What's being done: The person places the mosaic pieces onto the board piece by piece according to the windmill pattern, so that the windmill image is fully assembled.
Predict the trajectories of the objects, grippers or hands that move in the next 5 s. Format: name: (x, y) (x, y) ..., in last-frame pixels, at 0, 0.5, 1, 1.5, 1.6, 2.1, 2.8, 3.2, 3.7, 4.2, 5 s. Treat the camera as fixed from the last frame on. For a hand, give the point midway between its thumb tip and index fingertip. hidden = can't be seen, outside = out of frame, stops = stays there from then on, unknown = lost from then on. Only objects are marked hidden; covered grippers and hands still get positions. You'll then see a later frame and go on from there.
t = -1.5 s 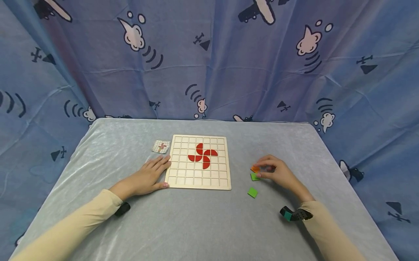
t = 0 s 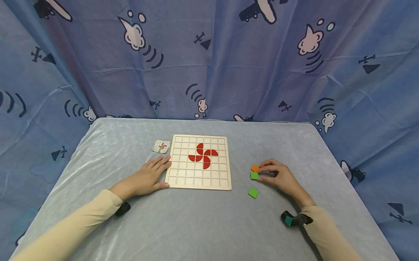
green square tile: (255, 175) (251, 173) (240, 171) (227, 170) (225, 169) (214, 167) (203, 165) (200, 165) stops
right hand: (265, 175) (261, 174) (250, 171) (236, 170) (234, 169) (224, 167) (212, 166) (209, 166) stops

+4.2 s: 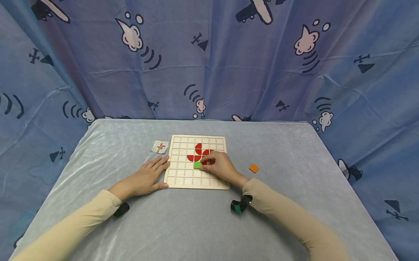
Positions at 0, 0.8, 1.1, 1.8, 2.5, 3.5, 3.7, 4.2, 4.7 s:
right hand: (207, 165) (207, 166) (207, 166) (208, 165) (231, 159) (261, 165) stops

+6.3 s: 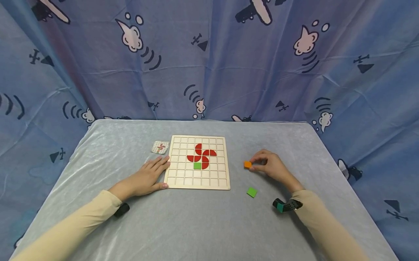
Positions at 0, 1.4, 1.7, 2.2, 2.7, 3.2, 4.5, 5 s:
orange square tile: (247, 165) (215, 169) (208, 170) (198, 172) stops
right hand: (256, 166) (224, 170) (217, 171) (208, 173) stops

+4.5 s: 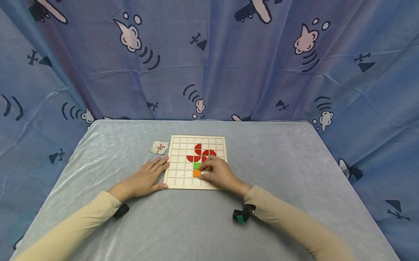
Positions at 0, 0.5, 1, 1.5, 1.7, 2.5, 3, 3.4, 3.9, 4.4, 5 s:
green square tile: (251, 193) (251, 193) (251, 193) (251, 193) (251, 193) (252, 192) (251, 191) (250, 191) (249, 191) (246, 185) (234, 184)
right hand: (206, 174) (209, 173) (229, 171) (250, 181) (255, 184) (258, 190) (258, 190) (258, 190) (257, 190) (253, 185) (243, 184)

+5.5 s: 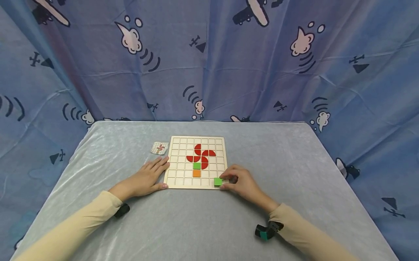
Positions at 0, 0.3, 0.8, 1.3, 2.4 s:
green square tile: (218, 182) (209, 181) (199, 181) stops
right hand: (226, 182) (217, 182) (209, 182) stops

